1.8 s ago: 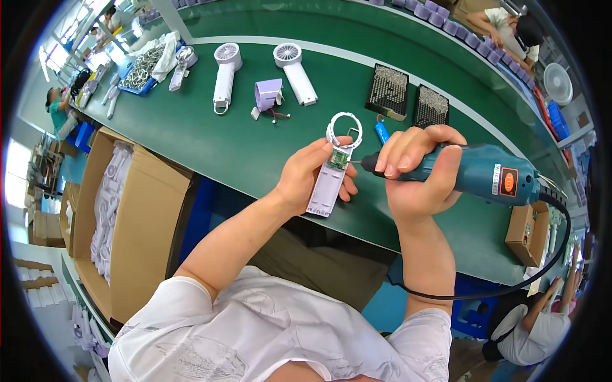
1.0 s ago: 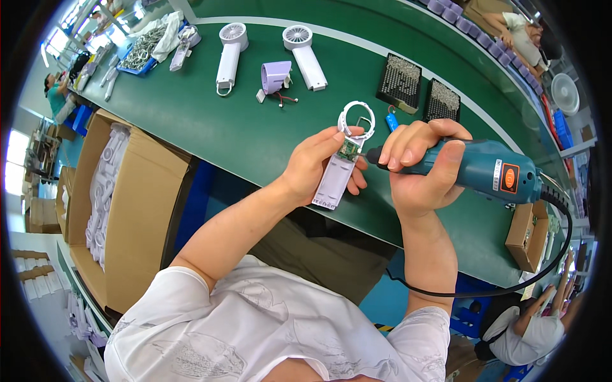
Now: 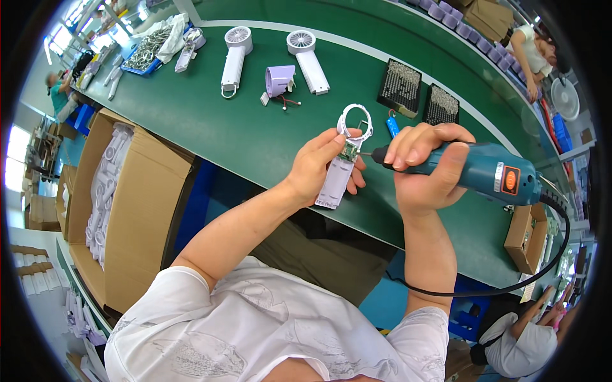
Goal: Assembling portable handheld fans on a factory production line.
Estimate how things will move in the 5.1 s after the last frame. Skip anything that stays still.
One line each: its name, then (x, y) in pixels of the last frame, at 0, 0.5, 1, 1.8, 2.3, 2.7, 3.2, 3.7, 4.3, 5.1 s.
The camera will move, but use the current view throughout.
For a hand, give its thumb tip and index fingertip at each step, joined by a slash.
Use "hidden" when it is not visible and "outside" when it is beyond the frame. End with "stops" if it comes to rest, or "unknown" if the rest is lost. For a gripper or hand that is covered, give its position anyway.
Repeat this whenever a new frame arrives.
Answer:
teal electric screwdriver: (463, 167) (466, 140) (510, 151) (477, 236) (482, 218) (489, 218) stops
lilac fan housing half with ring top: (341, 167) (337, 158) (362, 153) (413, 181) (357, 180) (342, 170) (342, 177) (341, 176) (338, 174) (339, 158)
small green circuit board: (349, 152) (339, 142) (361, 135) (421, 166) (364, 166) (352, 157) (352, 165) (353, 164) (403, 186) (412, 192)
left hand: (342, 134)/(361, 135) (359, 151)/(353, 131) (387, 153)/(379, 124) (431, 172)/(431, 157) (352, 146)/(380, 148) (339, 139)/(363, 135) (344, 148)/(367, 143) (342, 146)/(366, 142) (335, 142)/(361, 139) (342, 134)/(349, 138)
right hand: (458, 147)/(444, 128) (491, 116)/(466, 109) (529, 136)/(510, 125) (482, 231)/(486, 217) (492, 216)/(488, 197) (438, 189)/(443, 178) (353, 180)/(363, 164) (355, 178)/(368, 160) (413, 197)/(405, 166) (402, 197)/(424, 181)

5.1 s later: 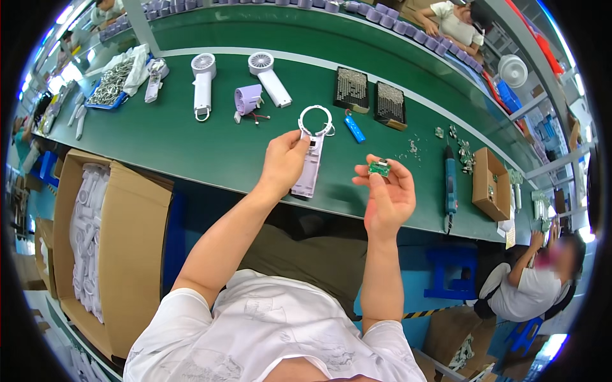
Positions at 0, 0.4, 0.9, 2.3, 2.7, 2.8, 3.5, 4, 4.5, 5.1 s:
small green circuit board: (379, 169) (373, 170) (351, 140) (348, 93) (339, 95) (337, 94) (347, 99) stops
left hand: (309, 137)/(314, 140) (305, 151)/(300, 133) (289, 152)/(288, 130) (335, 85)/(353, 94) (325, 86)/(345, 92) (322, 86)/(342, 92) (340, 88)/(351, 94) (333, 91)/(347, 92) (326, 87)/(345, 96) (331, 87)/(346, 93)
right hand: (372, 176)/(386, 158) (367, 178)/(382, 160) (346, 150)/(355, 132) (350, 98)/(356, 80) (345, 103)/(351, 85) (343, 102)/(349, 85) (353, 102)/(350, 93) (351, 99)/(347, 90) stops

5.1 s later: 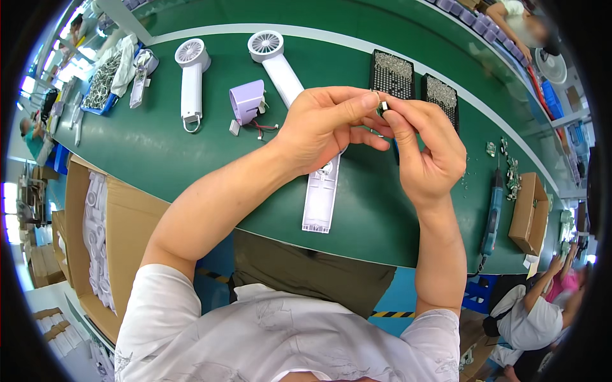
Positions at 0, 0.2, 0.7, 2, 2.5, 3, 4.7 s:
small green circuit board: (382, 109) (377, 104) (394, 111) (398, 108) (399, 107) (396, 107) (389, 112)
left hand: (364, 92)/(386, 99) (360, 89)/(381, 97) (383, 98)/(393, 102) (385, 97)/(398, 106) (387, 94)/(400, 106) (385, 94)/(399, 106) (379, 97)/(391, 109)
right hand: (392, 113)/(392, 97) (389, 107)/(387, 91) (403, 116)/(398, 104) (408, 115)/(401, 101) (409, 113)/(402, 99) unknown

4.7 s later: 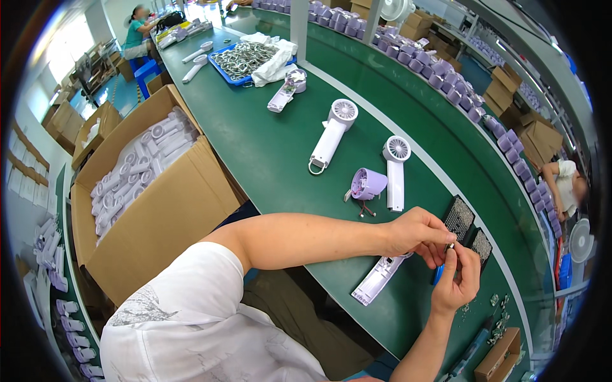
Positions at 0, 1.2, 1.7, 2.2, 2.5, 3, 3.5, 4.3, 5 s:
small green circuit board: (450, 246) (439, 234) (447, 249) (447, 247) (449, 251) (449, 244) (451, 251) (420, 190) (419, 188)
left hand: (451, 235)/(451, 245) (437, 222)/(442, 233) (448, 238)/(450, 246) (447, 235)/(451, 241) (447, 240)/(454, 243) (447, 236)/(453, 241) (446, 244)/(450, 244) (417, 187)/(429, 195) (418, 182)/(431, 189)
right hand: (452, 252)/(456, 245) (442, 246)/(452, 241) (449, 253)/(455, 247) (449, 250)/(454, 244) (450, 256)/(455, 248) (453, 251)/(459, 246) (452, 256)/(455, 248) (389, 356)/(391, 358) outside

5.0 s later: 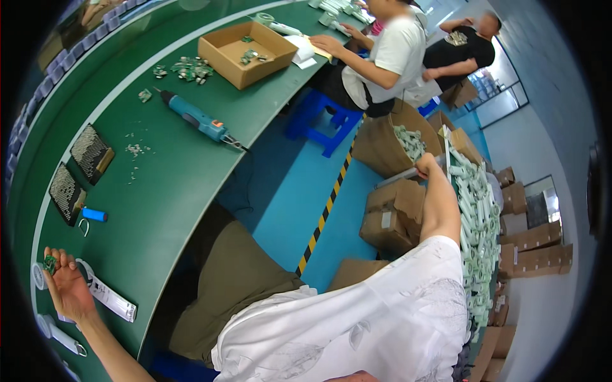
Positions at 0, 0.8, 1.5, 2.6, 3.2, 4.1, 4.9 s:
small green circuit board: (50, 265) (59, 241) (57, 251) (64, 262) (63, 249) (64, 255) (66, 256)
left hand: (46, 270)/(47, 245) (53, 252)/(54, 232) (57, 261)/(50, 234) (69, 279)/(59, 249) (65, 258)/(61, 237) (68, 263)/(59, 244) (71, 264)/(61, 247)
right hand: (413, 161)/(415, 169) (95, 252)/(95, 259) (69, 251)/(54, 241) (76, 264)/(61, 261) (69, 252)/(57, 246) stops

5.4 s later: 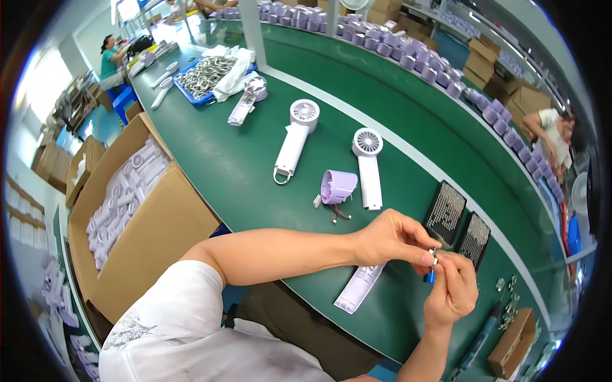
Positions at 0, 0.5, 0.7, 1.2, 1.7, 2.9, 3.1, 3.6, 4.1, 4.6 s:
small green circuit board: (433, 257) (437, 255) (437, 254) (437, 250) (439, 239) (452, 253) (444, 242) (448, 247) (457, 261) hidden
left hand: (425, 259)/(436, 248) (433, 257)/(440, 249) (432, 256)/(438, 248) (433, 250)/(440, 243) (434, 238)/(442, 234) (434, 238)/(446, 235) (439, 238)/(447, 237) (445, 241)/(451, 239) (440, 246)/(446, 245) (446, 223)/(453, 219)
right hand: (438, 262)/(439, 257) (440, 260)/(444, 255) (439, 259)/(442, 255) (440, 257)/(443, 250) (485, 278)/(498, 259) (461, 368)/(462, 370) (462, 258)/(464, 258) (439, 318)/(440, 319) outside (341, 181)/(352, 166)

